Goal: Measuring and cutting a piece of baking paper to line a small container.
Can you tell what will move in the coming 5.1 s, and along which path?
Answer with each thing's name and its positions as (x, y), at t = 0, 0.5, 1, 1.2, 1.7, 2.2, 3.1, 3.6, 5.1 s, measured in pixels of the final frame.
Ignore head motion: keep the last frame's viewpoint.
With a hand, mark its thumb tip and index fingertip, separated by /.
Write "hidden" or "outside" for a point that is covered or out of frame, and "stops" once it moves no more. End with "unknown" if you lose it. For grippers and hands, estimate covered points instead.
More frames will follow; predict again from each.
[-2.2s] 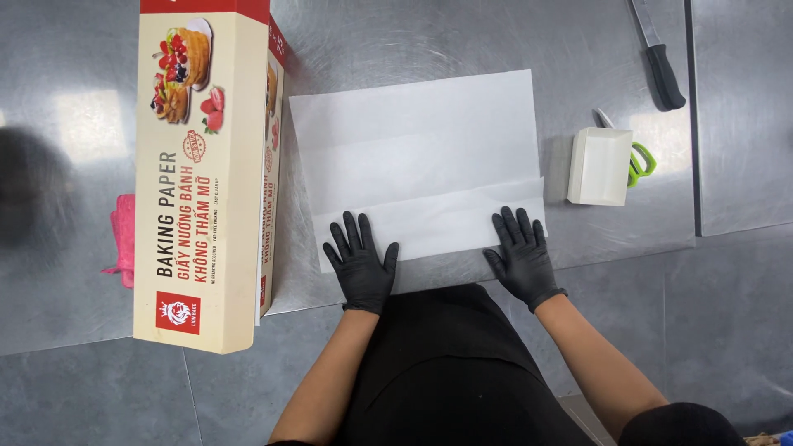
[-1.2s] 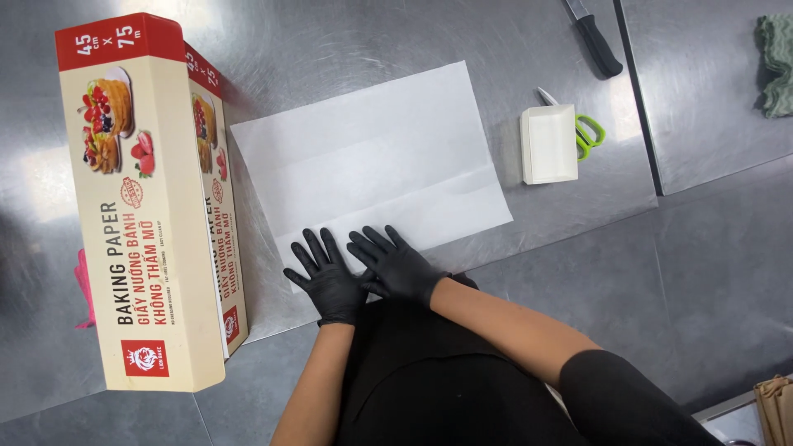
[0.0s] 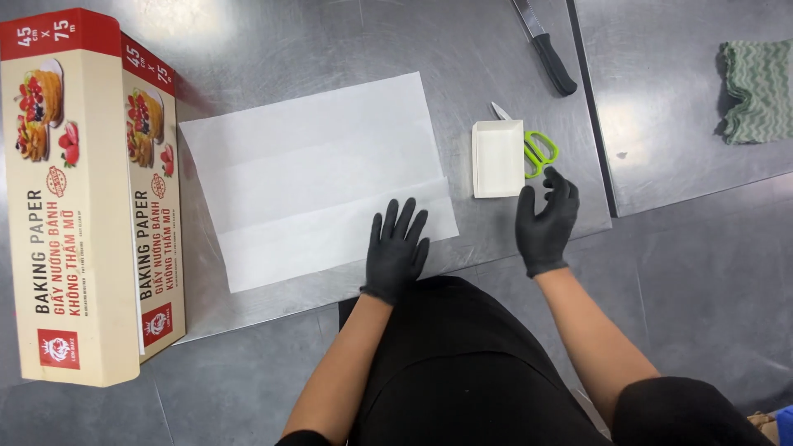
white baking paper sheet: (320, 181) (320, 181) (320, 181) (320, 181) (320, 181) (320, 181) (320, 181) (320, 181) (302, 190)
small white paper container: (498, 159) (484, 186) (482, 187) (482, 184) (486, 179) (499, 159) (483, 137) stops
long serrated knife with black handle: (528, 17) (528, 17) (528, 17) (528, 17) (528, 17) (528, 17) (528, 17) (528, 17) (485, 220)
left hand: (426, 240)/(423, 210) (447, 223)/(433, 185) (449, 221)/(433, 181) (450, 221)/(433, 179) (452, 219)/(434, 176) (455, 218)/(437, 174) (332, 236)/(300, 212) (262, 247)/(210, 235) (327, 273)/(302, 268)
right hand: (528, 190)/(544, 173) (501, 200)/(501, 186) (497, 201)/(498, 187) (497, 199)/(499, 190) (500, 195)/(503, 186) (510, 176)/(515, 165) (369, 279)/(354, 238) (431, 263)/(428, 219) (531, 277)/(533, 267)

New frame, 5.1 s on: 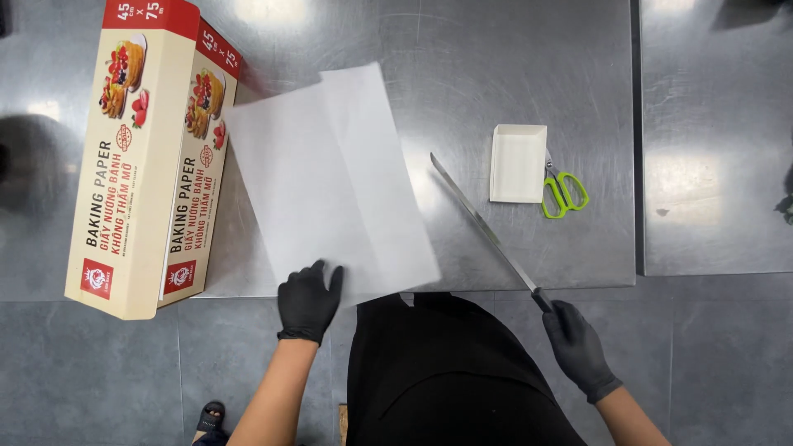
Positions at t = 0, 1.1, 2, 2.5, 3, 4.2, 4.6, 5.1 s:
white baking paper sheet: (332, 188) (354, 193) (343, 193) (344, 192) (341, 193) (346, 183) (343, 182) (338, 184)
long serrated knife with black handle: (502, 248) (536, 315) (457, 280) (467, 277) (470, 270) (462, 257) (449, 235) (437, 217)
left hand: (341, 270)/(320, 262) (418, 247)/(410, 180) (443, 217)/(418, 174) (441, 219)/(416, 178) (442, 221)/(417, 180) (422, 176)/(398, 136) (420, 177)/(397, 137) (412, 173)/(396, 136)
right hand: (544, 316)/(550, 307) (569, 363)/(580, 351) (482, 329)/(494, 311) (486, 330)/(493, 304) (483, 323)/(490, 298) (474, 310)/(478, 281) (475, 299)/(477, 273) (464, 279)/(467, 254)

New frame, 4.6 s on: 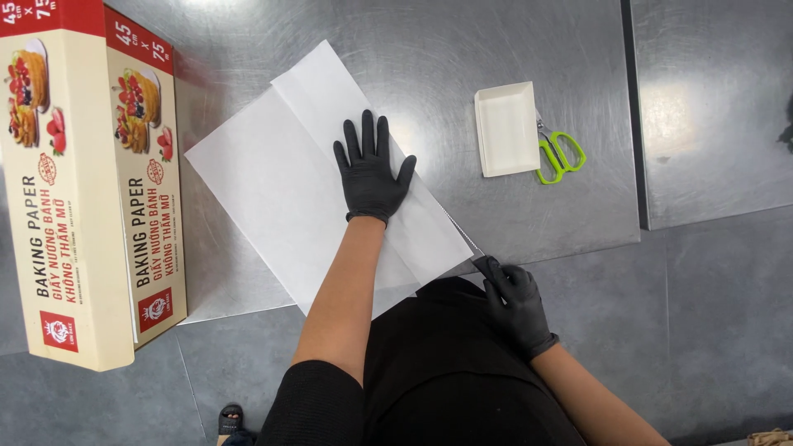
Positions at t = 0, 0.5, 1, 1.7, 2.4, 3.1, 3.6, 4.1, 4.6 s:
white baking paper sheet: (327, 181) (325, 184) (325, 193) (332, 194) (330, 190) (328, 191) (327, 197) (346, 223) (342, 217)
long serrated knife with black handle: (455, 225) (441, 208) (443, 210) (446, 212) (447, 210) (426, 176) (418, 163) (436, 190) (430, 182)
left hand: (412, 158)/(380, 115) (402, 155)/(378, 114) (388, 130)/(363, 88) (390, 122)/(360, 79) (394, 125)/(358, 82) (382, 124)/(359, 84) (378, 112)/(354, 74) (373, 113)/(340, 74) (389, 120)/(370, 79)
right hand: (486, 283)/(486, 257) (472, 264)/(473, 238) (474, 270)/(473, 242) (476, 271)/(476, 242) (475, 269)/(472, 237) (455, 260)/(462, 211) (458, 228)/(453, 195) (478, 255)/(474, 225) (461, 246)/(460, 218)

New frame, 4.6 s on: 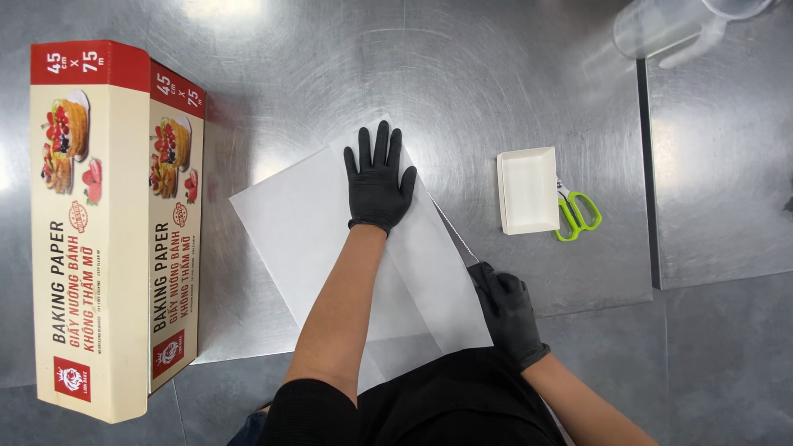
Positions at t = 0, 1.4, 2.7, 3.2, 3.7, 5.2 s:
white baking paper sheet: (362, 258) (356, 247) (364, 242) (356, 239) (359, 234) (355, 249)
long serrated knife with black handle: (451, 229) (411, 151) (446, 152) stops
left hand: (412, 166)/(395, 126) (413, 166)/(391, 124) (411, 166)/(382, 129) (426, 278)/(410, 237) (406, 281)/(397, 241) (430, 272)/(411, 230)
right hand: (478, 290)/(478, 264) (446, 226)/(449, 200) (483, 316)/(495, 288) (496, 306)/(493, 288) (500, 305)/(496, 291) (486, 317)/(485, 302)

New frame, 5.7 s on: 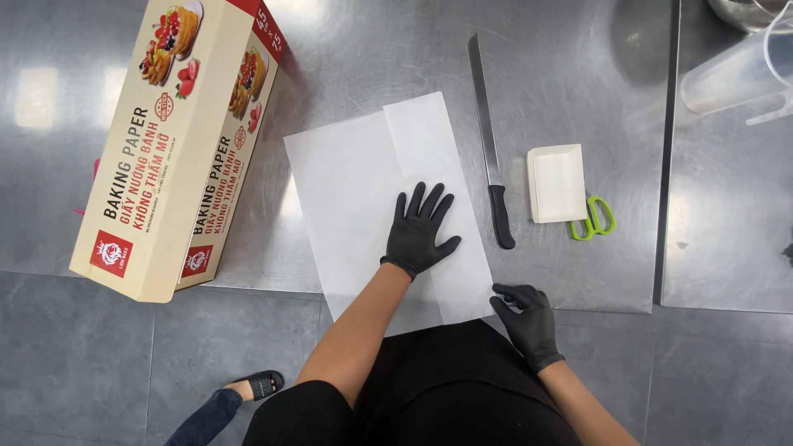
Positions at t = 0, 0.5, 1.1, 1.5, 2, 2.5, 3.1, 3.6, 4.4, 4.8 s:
white baking paper sheet: (387, 218) (387, 212) (387, 207) (388, 208) (384, 202) (373, 194) (374, 196) (388, 227) (362, 202) (355, 198)
left hand: (457, 240)/(448, 196) (458, 241)/(449, 195) (457, 241)/(449, 197) (458, 241)/(451, 197) (474, 319)/(471, 283) (453, 299)/(449, 265) (453, 279)/(457, 256) (397, 343)/(415, 331) (300, 317)/(316, 294) (278, 299)/(293, 281)
right hand: (494, 301)/(496, 288) (493, 301)/(494, 288) (498, 306)/(490, 320) (493, 308)/(486, 312) (490, 304)/(479, 302) (467, 289)/(457, 297) (476, 272)/(460, 282) (504, 246)/(504, 205) (489, 218)/(475, 204) (484, 228)/(469, 213)

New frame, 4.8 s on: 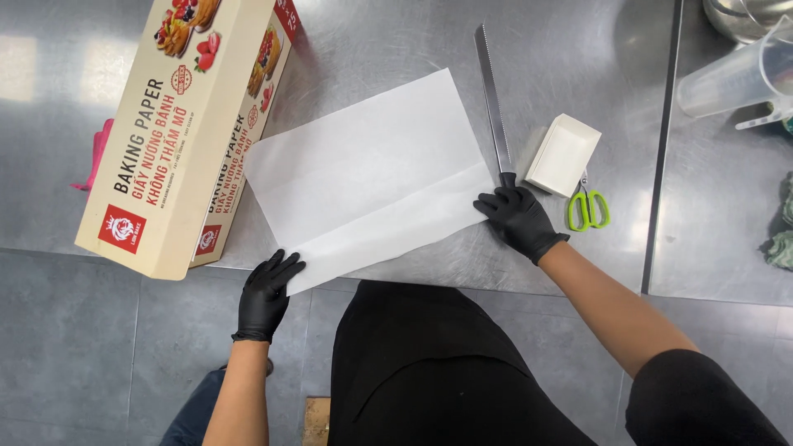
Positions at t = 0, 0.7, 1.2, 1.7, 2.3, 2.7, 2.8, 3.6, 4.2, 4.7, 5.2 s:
white baking paper sheet: (369, 181) (377, 181) (374, 180) (380, 177) (375, 166) (373, 165) (373, 165) (373, 164) (376, 169) stops
left hand: (285, 280)/(302, 262) (283, 276)/(302, 259) (285, 277)/(303, 261) (282, 274)/(298, 257) (280, 237)/(281, 236) (277, 216)/(275, 218) (277, 215)/(273, 213) (278, 218)/(270, 201) (293, 219)/(278, 207) (313, 230)/(318, 194) (357, 236)/(334, 186)
right hand: (493, 216)/(480, 202) (508, 220)/(500, 207) (508, 224)/(486, 198) (514, 209)/(496, 196) (494, 154)/(495, 150) (479, 145)/(490, 147) (480, 146)/(488, 142) (485, 159)/(483, 134) (488, 178)/(485, 151) (488, 177)/(486, 153) (503, 185)/(483, 163)

